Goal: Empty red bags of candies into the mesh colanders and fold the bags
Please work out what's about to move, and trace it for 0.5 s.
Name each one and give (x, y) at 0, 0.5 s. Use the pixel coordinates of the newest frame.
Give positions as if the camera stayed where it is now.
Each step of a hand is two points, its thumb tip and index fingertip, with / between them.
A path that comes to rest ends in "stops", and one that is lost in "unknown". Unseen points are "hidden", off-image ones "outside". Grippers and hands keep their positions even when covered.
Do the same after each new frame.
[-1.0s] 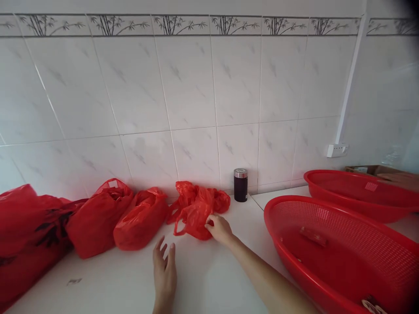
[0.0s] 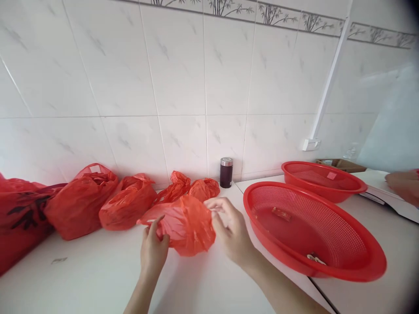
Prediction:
small red plastic bag: (185, 225) (203, 250)
small red plastic bag: (200, 190) (196, 203)
left hand: (164, 236)/(162, 218) (183, 276)/(187, 273)
right hand: (214, 218)/(207, 213) (196, 197)/(196, 191)

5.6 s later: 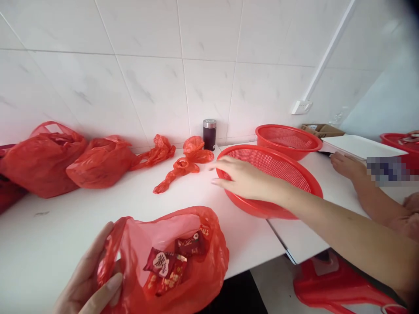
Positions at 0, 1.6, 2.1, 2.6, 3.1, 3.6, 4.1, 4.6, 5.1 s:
small red plastic bag: hidden (176, 267) (164, 250) (155, 198) (151, 214) (159, 213) (127, 216) (169, 222) (155, 240)
red mesh colander: (270, 179) (252, 171) stops
right hand: (213, 185)/(208, 175) (213, 219)/(208, 219) (190, 175)/(198, 181) (208, 152)/(212, 144) (202, 134)/(184, 120) (88, 128)/(31, 119) (134, 182)/(129, 170) (149, 176)/(135, 183) (148, 199)/(144, 195)

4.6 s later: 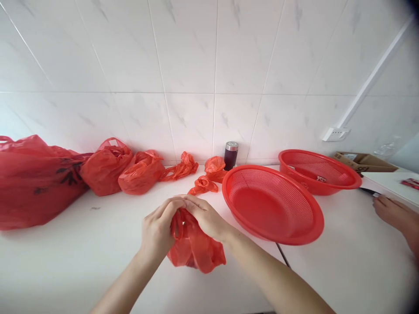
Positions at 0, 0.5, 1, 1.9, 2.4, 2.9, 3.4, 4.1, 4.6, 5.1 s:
small red plastic bag: (194, 245) (177, 255) (168, 242) (177, 229) (175, 231) (182, 231) (175, 232) (175, 235) (123, 214) (22, 275)
left hand: (167, 219)/(183, 207) (161, 226)/(167, 212) (138, 243)/(145, 239) (159, 224)/(158, 220) (155, 224)/(158, 218) (178, 220)/(176, 219) (161, 215)/(164, 220) (151, 220)/(151, 206) (113, 211)/(110, 209) (23, 250)/outside
right hand: (184, 203)/(173, 206) (178, 219)/(175, 214) (195, 214)/(192, 216) (199, 214)/(198, 211) (198, 218)/(198, 214) (188, 217)/(191, 215) (188, 213)/(195, 217) (201, 206)/(204, 211) (205, 205)/(208, 202) (204, 207)/(206, 204)

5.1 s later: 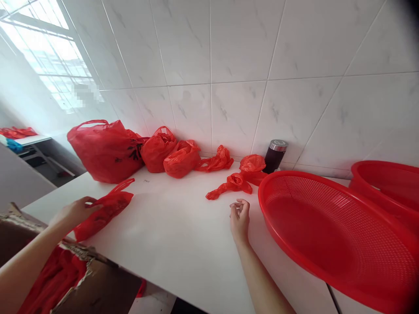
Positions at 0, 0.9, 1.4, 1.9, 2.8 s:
small red plastic bag: (231, 184) (227, 207) (211, 218) (182, 221) (199, 221)
left hand: (107, 197)/(95, 201) (225, 222)/(223, 222) (204, 208)/(206, 212) (159, 214)/(163, 212) (161, 214)/(157, 209)
right hand: (235, 205)/(237, 202) (233, 204)/(235, 198) (213, 226)/(215, 200) (226, 210)/(224, 207) (230, 213)/(230, 206)

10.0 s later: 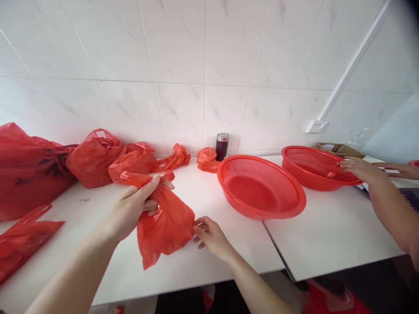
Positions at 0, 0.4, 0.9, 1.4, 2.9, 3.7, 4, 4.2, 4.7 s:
small red plastic bag: (165, 223) (147, 224) (162, 218) (170, 217) (170, 230) (178, 221) (175, 220) (176, 219) (184, 222)
left hand: (156, 176)/(168, 186) (119, 173)/(129, 183) (141, 174)/(149, 184) (160, 178)/(169, 189) (151, 218)/(157, 222) (157, 213)/(160, 217) (145, 221)/(147, 230) (138, 216)/(140, 217) (172, 214)/(177, 212)
right hand: (194, 226)/(195, 225) (192, 216)/(193, 220) (202, 218)/(203, 218) (181, 184)/(180, 186) (186, 202)/(182, 204) (202, 194)/(200, 198) (204, 191)/(201, 195) (202, 190)/(199, 192) (206, 190)/(202, 189)

